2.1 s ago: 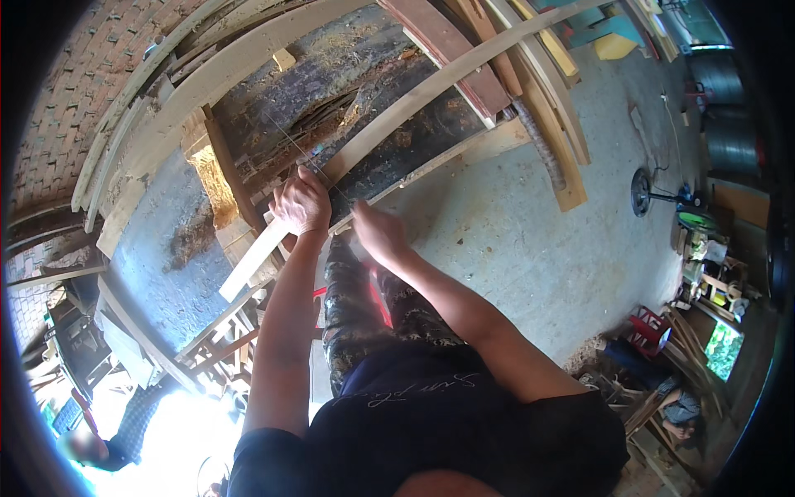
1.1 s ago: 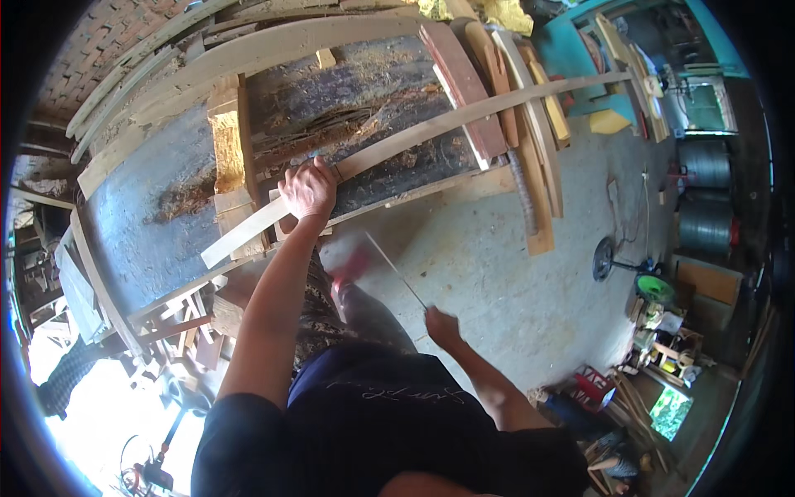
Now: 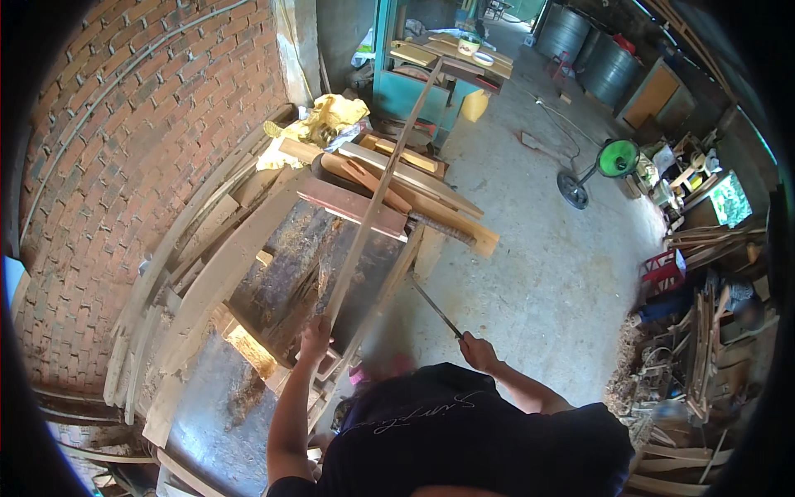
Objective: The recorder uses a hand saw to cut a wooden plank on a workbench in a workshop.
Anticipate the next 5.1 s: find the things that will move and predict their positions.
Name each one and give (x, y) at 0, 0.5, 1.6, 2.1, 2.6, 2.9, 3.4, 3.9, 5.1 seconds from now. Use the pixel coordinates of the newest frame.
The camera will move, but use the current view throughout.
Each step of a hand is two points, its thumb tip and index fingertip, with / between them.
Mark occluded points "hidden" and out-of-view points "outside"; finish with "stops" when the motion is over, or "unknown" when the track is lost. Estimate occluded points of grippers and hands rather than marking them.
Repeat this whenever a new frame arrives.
hand saw: (439, 311) (423, 290) (335, 282) (349, 264) (346, 279) (349, 290) (344, 299) (329, 316) (320, 318)
long thin wooden plank: (364, 230) (359, 261) (359, 244) (351, 269) (349, 289) (349, 289) (343, 274) (345, 271) (355, 244)
small wooden support block: (328, 364) hidden hidden (329, 357) (315, 352) (313, 351) (299, 361) stops
left hand: (328, 322)/(325, 320) (332, 324)/(336, 325) (326, 341)/(324, 325) (327, 346)/(318, 328) (318, 356)/(311, 346) (317, 342)/(305, 331) (339, 337)/(320, 323) (313, 321)/(317, 333) (310, 319)/(315, 334)
right hand: (460, 343)/(466, 342) (445, 326)/(452, 324) (376, 305)/(383, 303) (389, 298)/(396, 297) (387, 311)/(394, 310) (387, 320)/(396, 320) (387, 324)/(396, 323) (371, 335)/(377, 332) (360, 335)/(361, 333)

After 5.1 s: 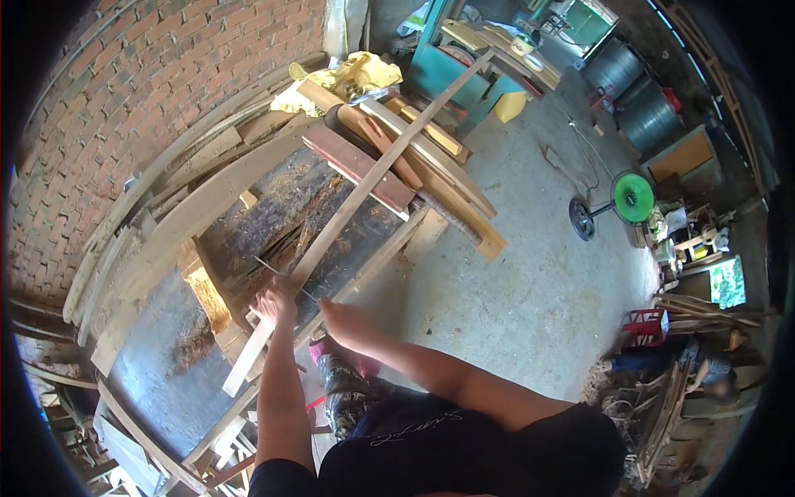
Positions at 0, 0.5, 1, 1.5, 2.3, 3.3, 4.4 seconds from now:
long thin wooden plank: (348, 207) (339, 217) (329, 230) (334, 229) (338, 227) (336, 226) (330, 236)
right hand: (327, 310)/(330, 308) (315, 304)/(320, 305) (321, 302)/(323, 300) (323, 301)/(323, 300) (319, 297)/(320, 295) (312, 297)/(314, 296) (323, 299)/(328, 297)

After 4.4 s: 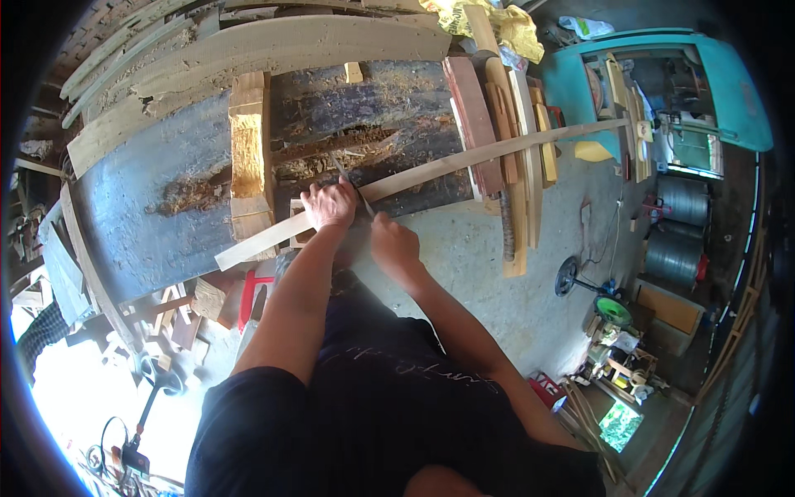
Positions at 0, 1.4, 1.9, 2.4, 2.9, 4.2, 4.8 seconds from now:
hand saw: (355, 189) (362, 173) stops

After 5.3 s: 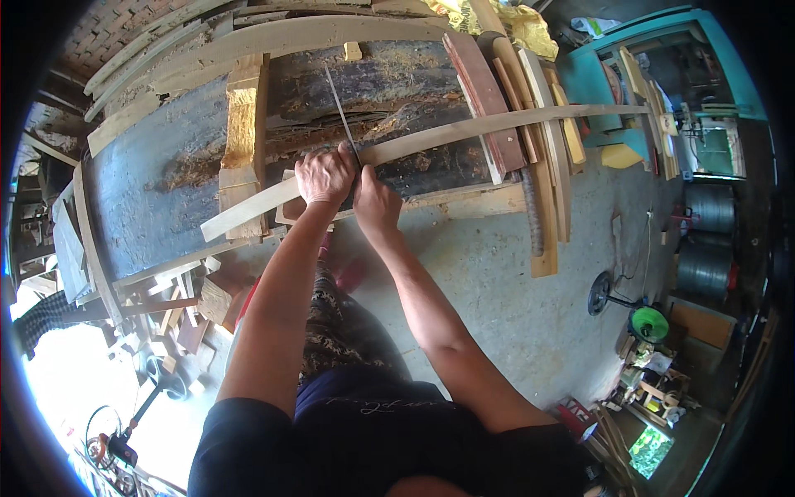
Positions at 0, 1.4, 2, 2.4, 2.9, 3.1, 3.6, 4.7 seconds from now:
hand saw: (344, 121) (355, 172) (348, 123) (350, 122) (340, 137) (339, 152) (346, 122) (341, 127)
right hand: (363, 191)/(367, 193) (373, 238)/(378, 239) (365, 184)/(371, 185) (367, 189)/(370, 190) (364, 205)/(368, 204) (361, 217)/(364, 218) (364, 193)/(368, 192) (363, 202)/(366, 199)

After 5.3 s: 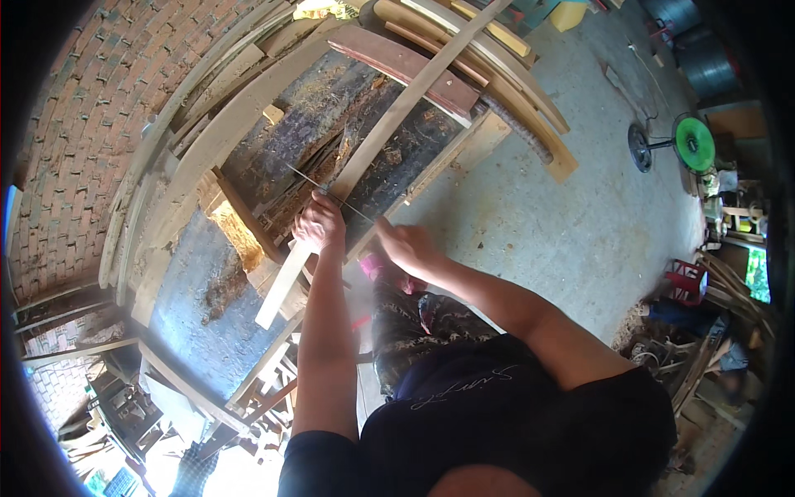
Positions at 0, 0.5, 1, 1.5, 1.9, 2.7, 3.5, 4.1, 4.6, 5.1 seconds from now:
hand saw: (332, 195) (328, 189) (318, 165) (317, 182) (329, 194) (321, 190) (320, 189) (313, 168) (306, 168) (313, 169)
long thin wooden plank: (375, 139) (378, 136) (390, 130) (377, 138) (373, 140) (375, 136) (379, 136) (393, 126) (399, 122) (388, 130)
left hand: (316, 191)/(322, 212) (317, 190)/(323, 210) (321, 186)/(328, 205) (319, 189)/(325, 209) (315, 191)/(322, 211) (317, 191)/(323, 210) (318, 192)/(326, 213) (324, 187)/(331, 208) (328, 192)/(328, 199) (366, 257)/(333, 208)
right hand: (382, 229)/(383, 227) (379, 225)/(381, 225) (370, 212)/(371, 209) (371, 216)/(372, 214) (376, 227)/(379, 224) (371, 219)/(371, 215) (371, 218)/(373, 216) (365, 208)/(366, 205) (363, 208)/(367, 209) (357, 205)/(361, 201)

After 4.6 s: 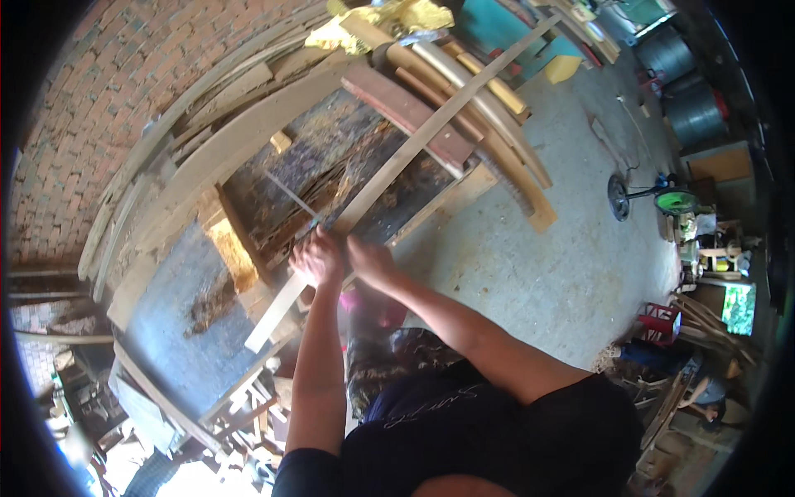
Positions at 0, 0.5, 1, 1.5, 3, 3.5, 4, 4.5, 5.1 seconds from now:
hand saw: (302, 204) (309, 205) (310, 205) (305, 202) (302, 205) (312, 216) (343, 189) (344, 209) (333, 233)
long thin wooden plank: (391, 169) (381, 176) (370, 188) (372, 181) (388, 167) (402, 156) (384, 175) (380, 187) (372, 192)
left hand: (320, 229)/(318, 236) (351, 292)/(325, 245) (323, 264)/(294, 238) (317, 221)/(319, 240) (316, 226)/(319, 246) (314, 223)/(312, 241) (349, 242)/(331, 230) (347, 252)/(330, 236) (321, 241)/(321, 251)
right hand: (352, 247)/(355, 248) (347, 244)/(350, 240) (346, 243)/(350, 238) (345, 240)/(347, 238) (349, 248)/(354, 246) (345, 248)/(347, 248) (364, 241)/(366, 246) (378, 258)/(382, 263) (371, 274)/(378, 276)

